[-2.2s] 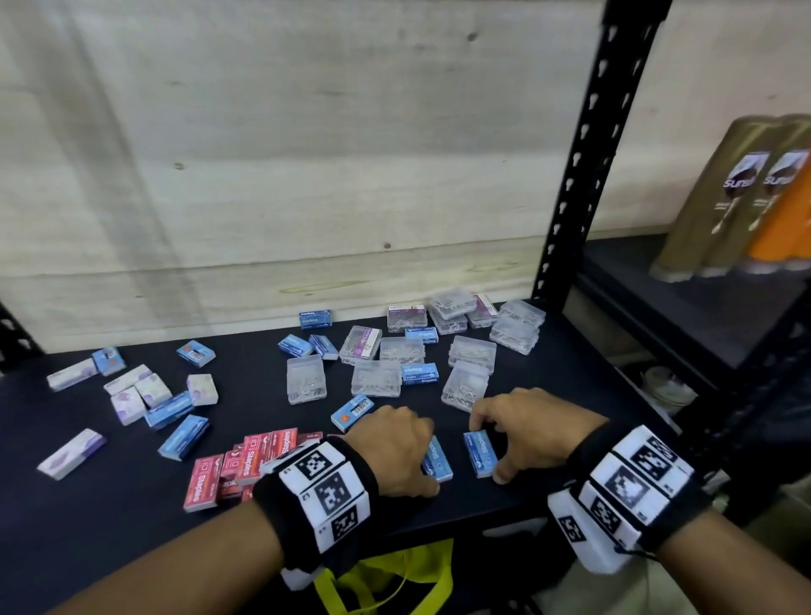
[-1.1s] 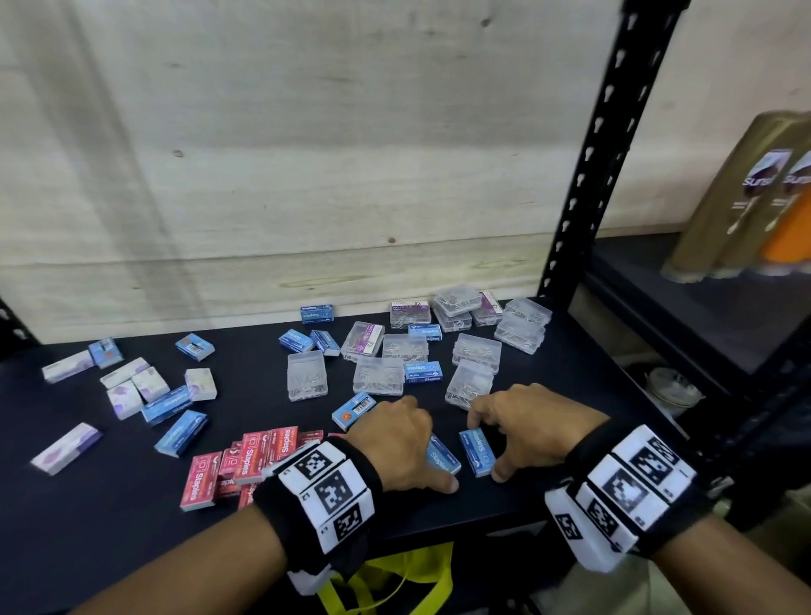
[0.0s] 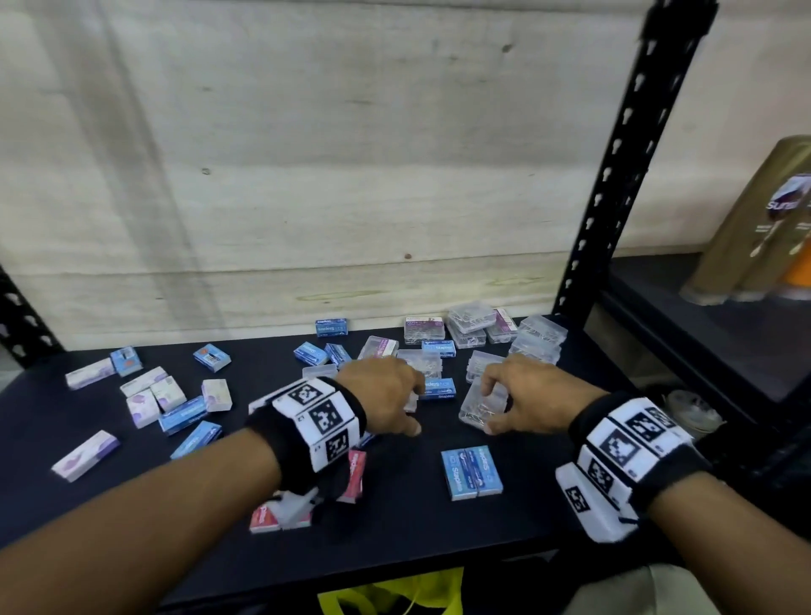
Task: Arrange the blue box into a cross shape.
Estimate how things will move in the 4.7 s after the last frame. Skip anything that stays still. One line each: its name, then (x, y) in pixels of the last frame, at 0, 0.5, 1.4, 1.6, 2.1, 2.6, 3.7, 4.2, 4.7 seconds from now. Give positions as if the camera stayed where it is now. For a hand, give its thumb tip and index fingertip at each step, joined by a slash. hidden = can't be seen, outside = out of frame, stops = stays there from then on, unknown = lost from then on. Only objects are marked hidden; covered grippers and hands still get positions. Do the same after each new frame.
clear plastic clip box: (411, 401) (409, 387) (428, 316) (433, 321) (418, 318) stops
clear plastic clip box: (482, 404) (504, 384) (526, 332) (521, 324) hidden hidden (529, 332) stops
blue staples box: (438, 388) (438, 388) (438, 388) (438, 388) (438, 388) (431, 396) (419, 448) (425, 450) (408, 479)
blue staples box: (438, 347) (438, 347) (438, 347) (438, 347) (438, 347) (445, 340) (508, 434) (514, 442) (515, 456)
left hand: (424, 431)/(422, 390) (394, 406)/(400, 373) (420, 327)/(422, 309) (433, 337)/(435, 323) (433, 401)/(438, 376) (417, 399)/(432, 381) (421, 467)/(441, 420) (412, 469)/(424, 435) (392, 497)/(409, 462)
right hand: (483, 431)/(482, 398) (510, 405)/(499, 366) (520, 349)/(522, 324) (499, 329)/(499, 316) (445, 352)/(448, 335) (449, 345)/(461, 334) (503, 448)/(504, 420) (518, 456)/(500, 433) (513, 478)/(487, 432)

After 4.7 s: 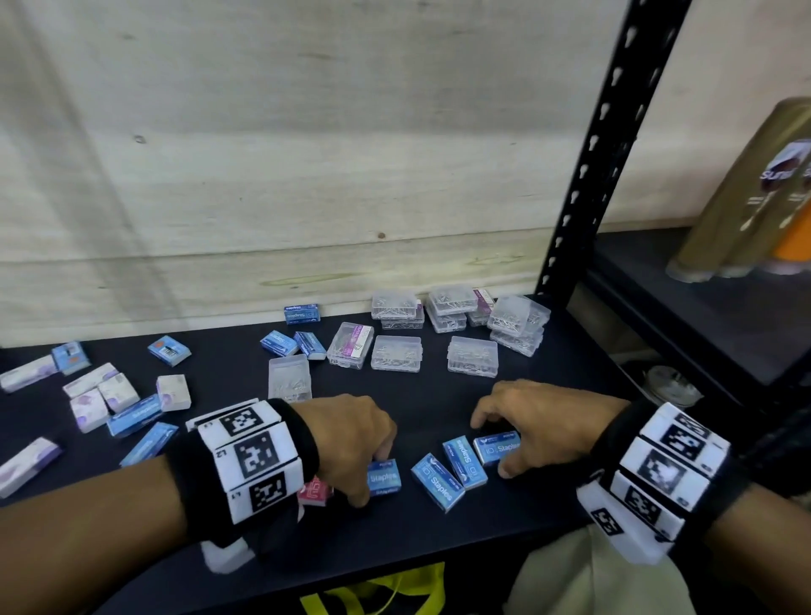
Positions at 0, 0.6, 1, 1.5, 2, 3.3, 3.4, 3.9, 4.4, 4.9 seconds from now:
blue staples box: (437, 482) (437, 467) (436, 467) (428, 456) stops
blue staples box: (464, 462) (460, 457) (460, 451) (453, 448) (459, 452) stops
blue staples box: (383, 477) (395, 469) (397, 462) (400, 456) (394, 450) stops
blue staples box: (279, 344) (279, 344) (279, 344) (279, 344) (279, 344) (279, 344) (279, 344) (285, 340) (327, 362) (419, 444)
blue staples box: (309, 345) (309, 345) (309, 345) (309, 345) (309, 345) (309, 345) (309, 345) (309, 344) (381, 353) (465, 422)
left hand: (365, 499)/(384, 459) (379, 494)/(397, 450) (381, 485)/(398, 447) (385, 475)/(402, 438) (380, 468)/(396, 435) (244, 362)/(243, 345) (252, 351)/(250, 330) (291, 355)/(267, 339) (328, 382)/(332, 343) (412, 475)/(439, 421)
right hand: (494, 471)/(467, 422) (450, 499)/(424, 433) (452, 486)/(425, 430) (441, 482)/(428, 431) (509, 469)/(484, 429) (325, 368)/(319, 331) (319, 364)/(315, 326) (312, 361)/(307, 331) (386, 378)/(379, 340) (461, 454)/(468, 406)

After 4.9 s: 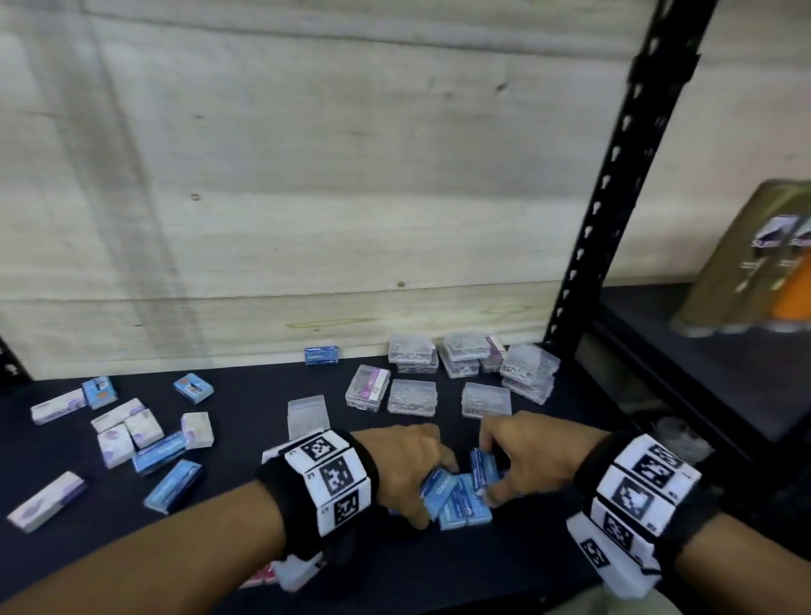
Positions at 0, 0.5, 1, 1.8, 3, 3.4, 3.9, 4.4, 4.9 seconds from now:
blue staples box: (437, 491) (441, 460) (429, 456) (433, 467) (433, 467) (433, 467) (433, 467) hidden hidden
blue staples box: (483, 469) (482, 452) (472, 452) (467, 461) hidden (462, 462) stops
blue staples box: (172, 486) (172, 486) (172, 486) (172, 486) (173, 484) (192, 457) (403, 469) (429, 480) (425, 484)
blue staples box: hidden hidden hidden hidden (354, 463) (360, 431) (478, 467) (490, 472) (489, 474)
left hand: (431, 523)/(456, 468) (440, 482)/(443, 440) (417, 457)/(428, 436) (419, 458)/(439, 449) (150, 523)/(196, 463) (186, 488)/(210, 434) (406, 497)/(413, 443) (414, 501)/(451, 454) (410, 485)/(446, 465)
right hand: (479, 503)/(484, 453) (482, 475)/(477, 434) (481, 450)/(463, 432) (472, 462)/(467, 452) (364, 471)/(351, 453) (364, 422)/(376, 430) (467, 456)/(475, 459) (483, 462)/(476, 452) (499, 479)/(465, 458)

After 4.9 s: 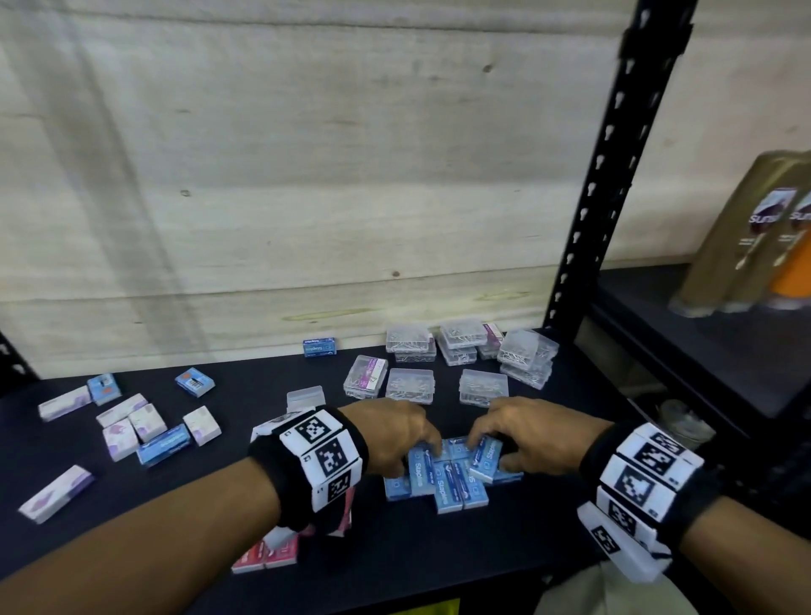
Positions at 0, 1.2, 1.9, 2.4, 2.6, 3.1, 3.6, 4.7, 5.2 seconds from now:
blue staples box: (421, 469) (436, 453) (431, 458) stops
blue staples box: (485, 458) (472, 448) stops
blue staples box: (163, 444) (163, 444) (163, 444) (166, 442) (163, 447) (276, 427) (421, 448) (385, 445) (383, 454)
blue staples box: (319, 346) (319, 346) (319, 346) (319, 349) (316, 353) (376, 385) (485, 447) (535, 429) (542, 435)
left hand: (406, 471)/(442, 450) (437, 477)/(420, 440) (173, 459)/(173, 427) (162, 462)/(166, 435) (155, 464)/(168, 437) (270, 443)/(280, 418) (411, 458)/(430, 435) (385, 471)/(383, 426) (387, 483)/(384, 438)
right hand: (495, 463)/(462, 444) (471, 465)/(460, 433) (306, 381)/(308, 362) (326, 346)/(327, 336) (322, 345)/(323, 337) (377, 364)/(368, 376) (471, 423)/(465, 437) (511, 432)/(546, 429) (570, 446)/(513, 419)

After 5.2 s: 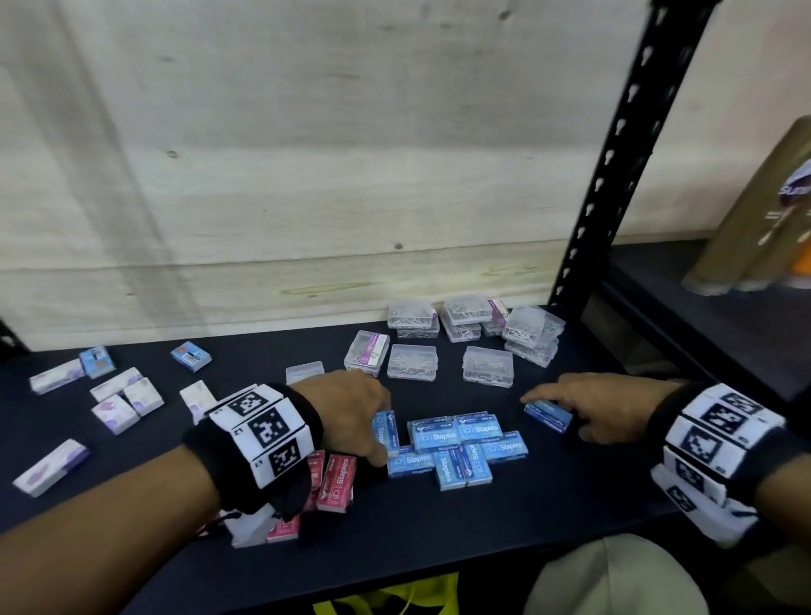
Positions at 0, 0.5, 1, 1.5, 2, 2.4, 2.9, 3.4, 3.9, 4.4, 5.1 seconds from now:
blue staples box: (385, 431) (398, 449) (403, 452) stops
blue staples box: (547, 413) (527, 434) (516, 435) (515, 434) (517, 443) stops
blue staples box: (96, 361) (96, 361) (96, 361) (96, 361) (96, 361) (96, 361) (96, 361) (95, 361) (192, 394) (242, 416) (239, 415)
blue staples box: (190, 355) (190, 355) (190, 355) (190, 355) (190, 355) (190, 355) (190, 355) (189, 359) (259, 392) (349, 404) (343, 399)
left hand: (390, 460)/(386, 415) (404, 482)/(395, 433) (411, 482)/(416, 425) (411, 482)/(414, 425) (400, 463)/(397, 404) (226, 433)/(223, 395) (87, 369)/(80, 340) (101, 376)/(99, 346) (192, 385)/(201, 390) (236, 397)/(240, 404) (241, 438)/(249, 403)
right hand: (576, 425)/(518, 397) (537, 456)/(506, 417) (522, 455)/(490, 416) (523, 457)/(488, 416) (499, 443)/(470, 393) (343, 393)/(334, 368) (213, 360)/(194, 339) (196, 368)/(177, 350) (243, 390)/(273, 389) (341, 398)/(350, 398) (358, 407)/(342, 387)

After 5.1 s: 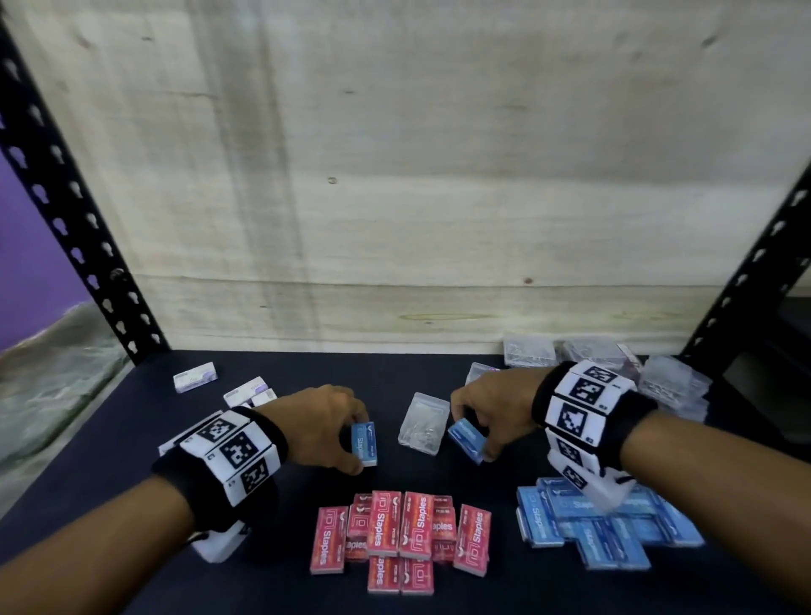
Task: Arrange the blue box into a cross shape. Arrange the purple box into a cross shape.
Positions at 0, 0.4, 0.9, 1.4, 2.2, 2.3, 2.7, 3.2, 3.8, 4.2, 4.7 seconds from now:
blue staples box: (364, 443) (413, 444) (405, 443) (540, 484) (593, 507) stops
blue staples box: (468, 440) (499, 487) (485, 467) (604, 466) (622, 504) stops
white and purple box: (246, 422) (246, 422) (246, 422) (246, 422) (246, 422) (246, 422) (246, 422) (246, 422) (281, 403) (597, 429) (761, 492)
white and purple box: (321, 420) (321, 420) (321, 420) (321, 420) (321, 420) (321, 420) (321, 420) (320, 421) (365, 405) (704, 477) (800, 535)
left hand: (367, 468)/(370, 430) (421, 473)/(418, 426) (411, 470)/(410, 424) (555, 520)/(539, 459) (615, 543)/(578, 468) (593, 515)/(559, 444) (350, 453)/(337, 415) (247, 448)/(223, 422) (282, 426)/(271, 395) (586, 449)/(590, 409) (748, 493)/(781, 471)
right hand: (485, 452)/(464, 426) (495, 470)/(481, 433) (500, 493)/(473, 441) (615, 497)/(572, 436) (628, 540)/(587, 465) (601, 507)/(568, 443) (431, 441)/(415, 403) (336, 444)/(319, 406) (371, 432)/(362, 395) (706, 515)/(714, 474) (785, 552)/outside

